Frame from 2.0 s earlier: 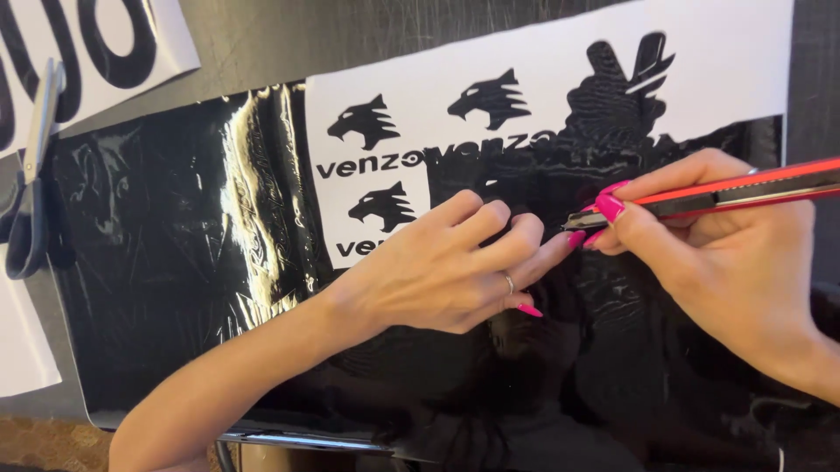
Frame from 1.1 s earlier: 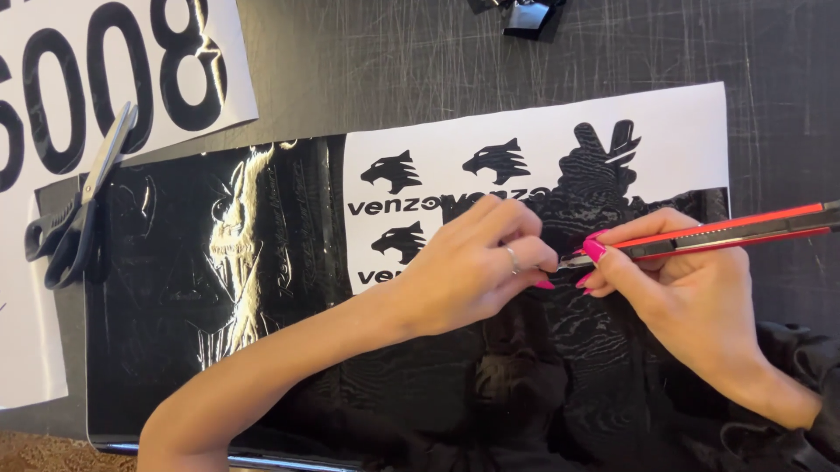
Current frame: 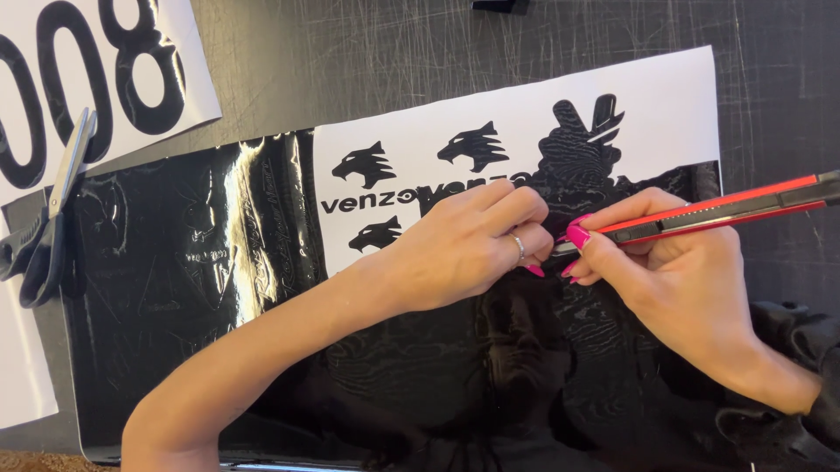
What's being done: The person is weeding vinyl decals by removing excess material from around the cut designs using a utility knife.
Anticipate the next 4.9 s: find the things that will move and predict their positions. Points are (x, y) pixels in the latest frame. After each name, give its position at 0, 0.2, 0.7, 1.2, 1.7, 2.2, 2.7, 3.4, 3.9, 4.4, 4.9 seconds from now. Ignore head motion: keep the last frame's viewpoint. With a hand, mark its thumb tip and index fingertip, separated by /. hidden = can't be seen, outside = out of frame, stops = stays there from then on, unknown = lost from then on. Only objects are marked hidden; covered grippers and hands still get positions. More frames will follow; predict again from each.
red utility knife: (702, 215) (702, 216) (702, 218) (694, 224) (658, 238) (636, 234) (644, 231) (645, 241) (641, 243) (656, 199) (626, 246)
left hand: (531, 234)/(526, 246) (525, 232)/(527, 246) (514, 237)/(527, 247) (504, 251)/(520, 253) (509, 273)/(504, 259) (473, 275)/(482, 266) (526, 258)/(513, 248) (505, 234)/(505, 251) (499, 232)/(502, 249) (484, 286)/(482, 254) (479, 303)/(511, 271)
right hand: (581, 234)/(584, 235) (581, 233)/(584, 237) (581, 235)/(585, 236) (578, 235)/(586, 237) (571, 234)/(585, 237) (579, 228)/(588, 225) (599, 220)/(609, 220) (559, 248)/(587, 234) (559, 246)/(584, 239) (619, 207)/(619, 172) (574, 259)/(567, 245)

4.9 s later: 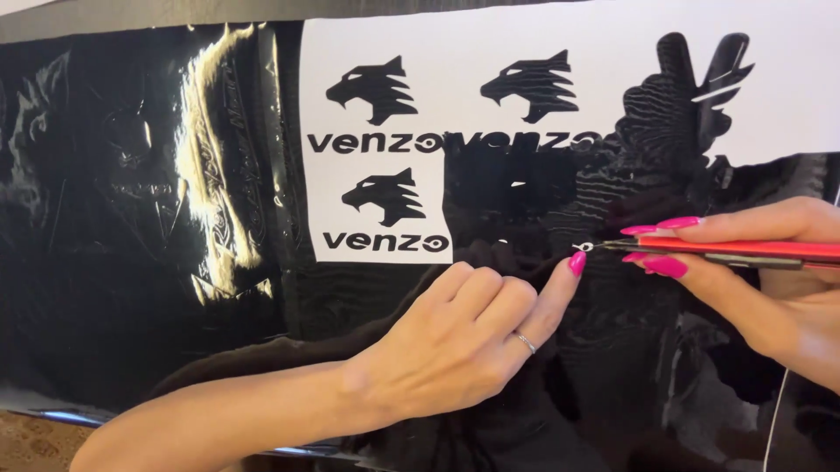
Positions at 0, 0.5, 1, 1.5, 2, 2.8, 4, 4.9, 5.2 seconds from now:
red utility knife: (738, 252) (738, 253) (745, 257) (745, 260) (750, 252) (785, 215) (619, 252) stops
left hand: (525, 298)/(576, 264) (531, 292)/(579, 261) (541, 291)/(582, 251) (545, 304)/(585, 259) (549, 302)/(584, 258) (538, 297)/(587, 251) (520, 292)/(561, 256) (525, 293)/(569, 255) (525, 293)/(569, 255)
right hand: (655, 256)/(648, 235) (660, 262)/(656, 235) (667, 260)/(675, 233) (663, 263)/(670, 236) (670, 251)/(673, 230) (790, 278)/(788, 273) (667, 219)/(636, 253) (650, 250)/(635, 262) (654, 249)/(635, 260)

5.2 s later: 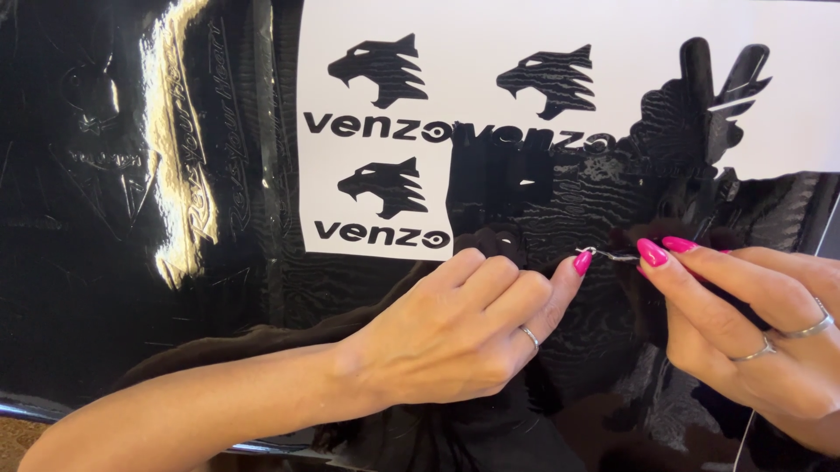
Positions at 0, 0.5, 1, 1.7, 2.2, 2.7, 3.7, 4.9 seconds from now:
red utility knife: (630, 258) (628, 257) (632, 259) (634, 258) (657, 258) (754, 379) (736, 270) (737, 269)
left hand: (536, 299)/(585, 263) (534, 298)/(583, 262) (533, 295)/(587, 262) (543, 299)/(591, 261) (537, 301)/(590, 261) (588, 339)/(595, 318) (585, 312)/(573, 267) (584, 311)/(588, 235)
right hand: (667, 260)/(649, 270) (679, 237)/(642, 257) (688, 248)/(648, 262) (685, 239)/(647, 260) (705, 246)/(671, 274) (645, 355)/(618, 353) (689, 279)/(661, 274) (684, 271)/(662, 270)

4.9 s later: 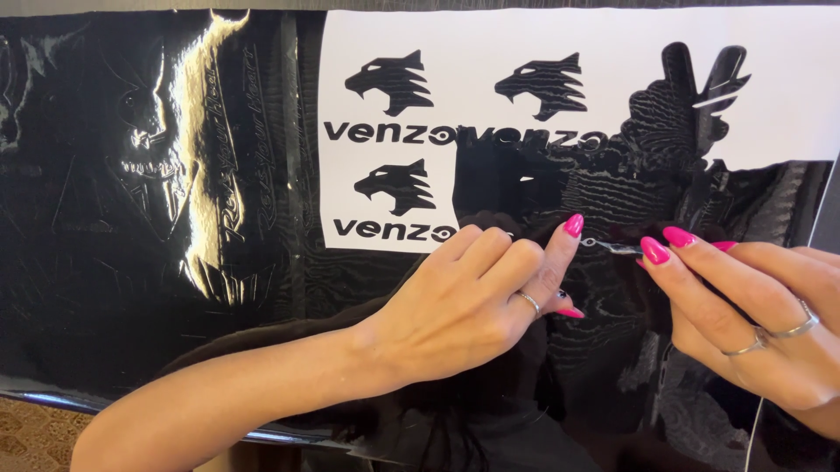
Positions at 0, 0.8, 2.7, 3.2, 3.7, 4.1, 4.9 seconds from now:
red utility knife: (718, 249) (716, 250) hidden hidden outside (764, 266) (701, 297)
left hand: (580, 296)/(578, 222) (587, 318)/(593, 227) (376, 323)/(396, 265) (249, 422)/(260, 445) (380, 365)/(402, 382) (550, 333)/(591, 315) (546, 313)/(568, 291)

